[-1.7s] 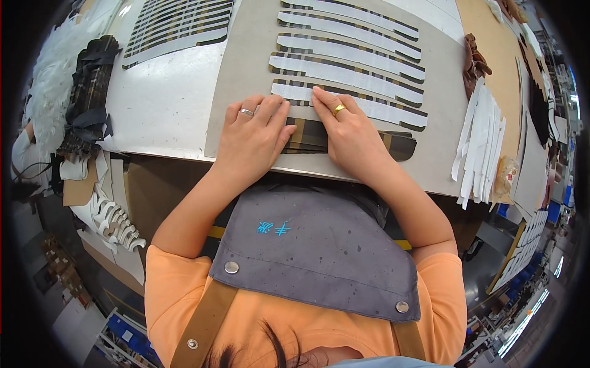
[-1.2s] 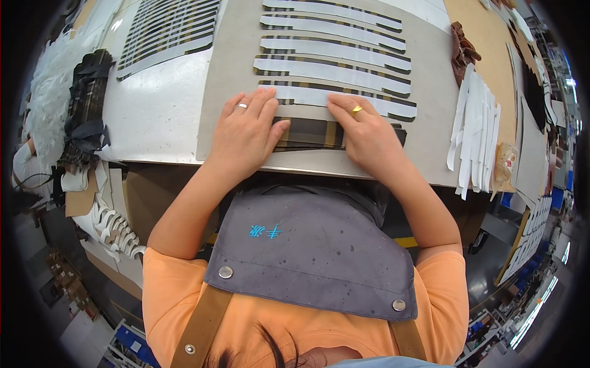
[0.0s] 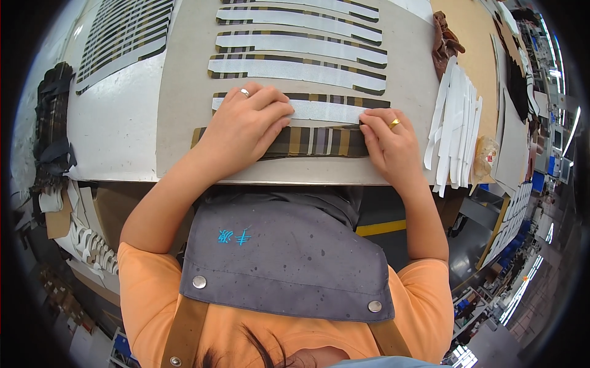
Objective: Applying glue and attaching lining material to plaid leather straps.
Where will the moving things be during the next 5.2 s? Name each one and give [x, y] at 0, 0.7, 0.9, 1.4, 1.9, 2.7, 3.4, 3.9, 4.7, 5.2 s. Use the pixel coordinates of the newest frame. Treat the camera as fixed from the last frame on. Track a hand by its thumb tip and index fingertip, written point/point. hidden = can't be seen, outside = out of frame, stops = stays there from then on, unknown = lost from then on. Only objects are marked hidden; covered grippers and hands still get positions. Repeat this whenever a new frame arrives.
plaid strap with white lining: [302, 108] [308, 118] [303, 112] [299, 82] [296, 83] [299, 78] [133, 80] [122, 80] [111, 80] [111, 80]
plaid strap with white lining: [298, 69] [298, 69] [298, 69] [298, 69] [297, 67] [303, 62] [135, 64] [124, 69] [113, 70] [113, 70]
plaid strap with white lining: [301, 43] [301, 43] [301, 43] [301, 43] [301, 43] [301, 43] [301, 43] [301, 43] [301, 43] [275, 44]
left hand: [282, 124]/[290, 110] [292, 120]/[317, 108] [270, 110]/[285, 99] [218, 77]/[217, 64] [214, 79]/[210, 69] [214, 72]/[234, 48] [92, 98]/[89, 89] [84, 93]/[79, 89] [113, 72]/[111, 63] [242, 52]/[246, 34]
right hand: [365, 130]/[366, 122] [343, 117]/[345, 111] [358, 117]/[358, 107] [377, 92]/[378, 88] [377, 95]/[381, 93] [392, 92]/[398, 90] [205, 46]/[217, 50] [172, 48]/[187, 49] [259, 28]/[275, 23] [300, 53]/[301, 38]

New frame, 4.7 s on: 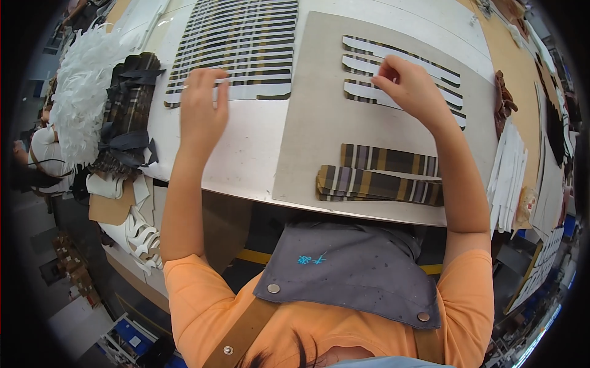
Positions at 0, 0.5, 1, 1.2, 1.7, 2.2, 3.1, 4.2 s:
plaid strap with white lining: [398, 100] [385, 99] [408, 91] [405, 91] [403, 91] [405, 89] [372, 93] [225, 111]
plaid strap with white lining: [406, 75] [406, 75] [406, 75] [406, 78] [404, 78] [406, 76] [374, 78] [227, 98]
left hand: [223, 84]/[222, 74] [354, 99]/[357, 83] [342, 65]/[341, 60] [334, 68]/[333, 61] [334, 71]/[330, 60] [335, 67]/[336, 53] [292, 78]/[288, 71] [166, 107]/[163, 102]
right hand: [374, 82]/[385, 80] [399, 109]/[401, 96] [455, 111]/[455, 107] [453, 106]/[453, 107] [453, 106]/[455, 108] [454, 103]/[457, 100] [455, 104]/[459, 103] [287, 97]/[300, 104]

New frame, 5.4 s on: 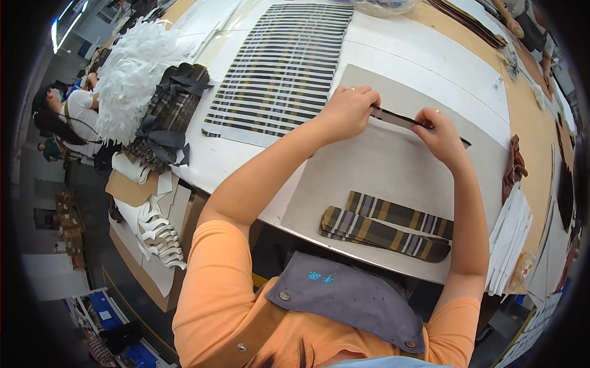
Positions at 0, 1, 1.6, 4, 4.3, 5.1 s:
plaid strap with white lining: [401, 120] [256, 144] [257, 142] [262, 145] stops
plaid strap: hidden hidden hidden [398, 245] [410, 212] [400, 199]
left hand: [367, 110]/[374, 108] [208, 129]/[205, 120] [202, 125]/[200, 125] [382, 247]/[390, 237] [389, 206]/[393, 200] [387, 189]/[390, 189]
right hand: [416, 129]/[417, 123] [314, 152]/[319, 145] [307, 148]/[315, 139] [411, 260]/[417, 245] [436, 226]/[438, 218] [414, 211]/[418, 196]

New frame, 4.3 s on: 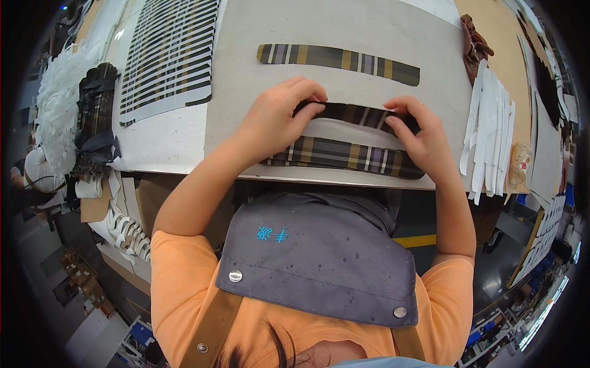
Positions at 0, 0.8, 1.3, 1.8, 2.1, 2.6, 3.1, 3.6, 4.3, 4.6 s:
plaid strap: [348, 113] [335, 103] [335, 104] [335, 103] [338, 88] [341, 37] stops
stack of plaid straps: [341, 156] [341, 156] [341, 156] [341, 156] [341, 156] [341, 156] [341, 156] [337, 158] [336, 168] [334, 168]
left hand: [318, 113]/[319, 104] [313, 96]/[315, 95] [313, 93]/[315, 90] [318, 98]/[323, 86] [314, 86]/[314, 76] [279, 26]/[277, 19] [321, 91]/[326, 61] [315, 152]/[324, 127] [314, 161]/[322, 145] [313, 160]/[321, 146]
right hand: [389, 122]/[389, 112] [355, 111]/[354, 93] [349, 105]/[352, 96] [349, 97]/[351, 95] [361, 86]/[364, 81] [399, 46]/[404, 39] [404, 58]/[405, 47] [356, 161]/[354, 139] [349, 160]/[351, 153] [346, 165]/[342, 147]

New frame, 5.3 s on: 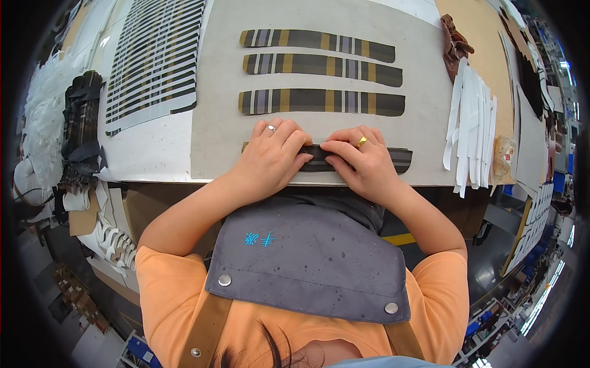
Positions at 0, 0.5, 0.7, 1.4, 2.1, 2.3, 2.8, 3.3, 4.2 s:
plaid strap: hidden hidden hidden [330, 155] [323, 75] [309, 49] [324, 32] [318, 26] [318, 26]
plaid strap: [316, 153] [320, 157] [321, 156] [336, 114] outside outside outside outside [397, 10]
left hand: [303, 154]/[303, 146] [302, 146]/[304, 141] [300, 147]/[302, 143] [316, 135]/[314, 117] [300, 51]/[312, 33] [323, 14]/outside [302, 4]/outside outside [304, 49]/[305, 28]
right hand: [331, 159]/[327, 148] [330, 156]/[333, 145] [326, 164]/[327, 145] [345, 137]/[346, 128] [361, 73]/[356, 50] [345, 58]/[328, 30] [363, 29]/[360, 20] [375, 21]/[377, 16] [509, 120]/[520, 122]

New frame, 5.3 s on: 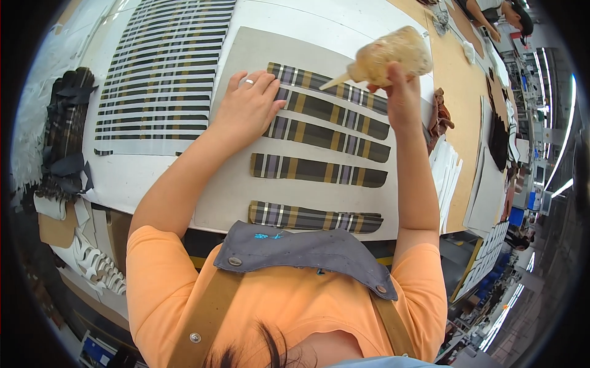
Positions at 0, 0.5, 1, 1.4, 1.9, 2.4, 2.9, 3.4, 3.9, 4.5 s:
glue squeeze bottle: [392, 57] [347, 51] [347, 58] [372, 70] [406, 90] [377, 62] [312, 36] [370, 64] [421, 93] [459, 106]
left hand: [277, 100]/[275, 82] [280, 101]/[275, 82] [281, 102]/[278, 83] [280, 102]/[276, 83] [280, 101]/[277, 82] [283, 104]/[279, 85] [288, 107]/[281, 88] [284, 104]/[279, 84] [281, 97]/[275, 82] [271, 102]/[270, 87]
right hand: [393, 63]/[384, 50] [327, 70]/[337, 49] [323, 83]/[336, 56] [348, 90]/[366, 62] [383, 101]/[401, 81] [358, 72]/[369, 55] [294, 61]/[308, 34] [352, 78]/[368, 55] [399, 97]/[419, 82] [468, 108]/[450, 91]

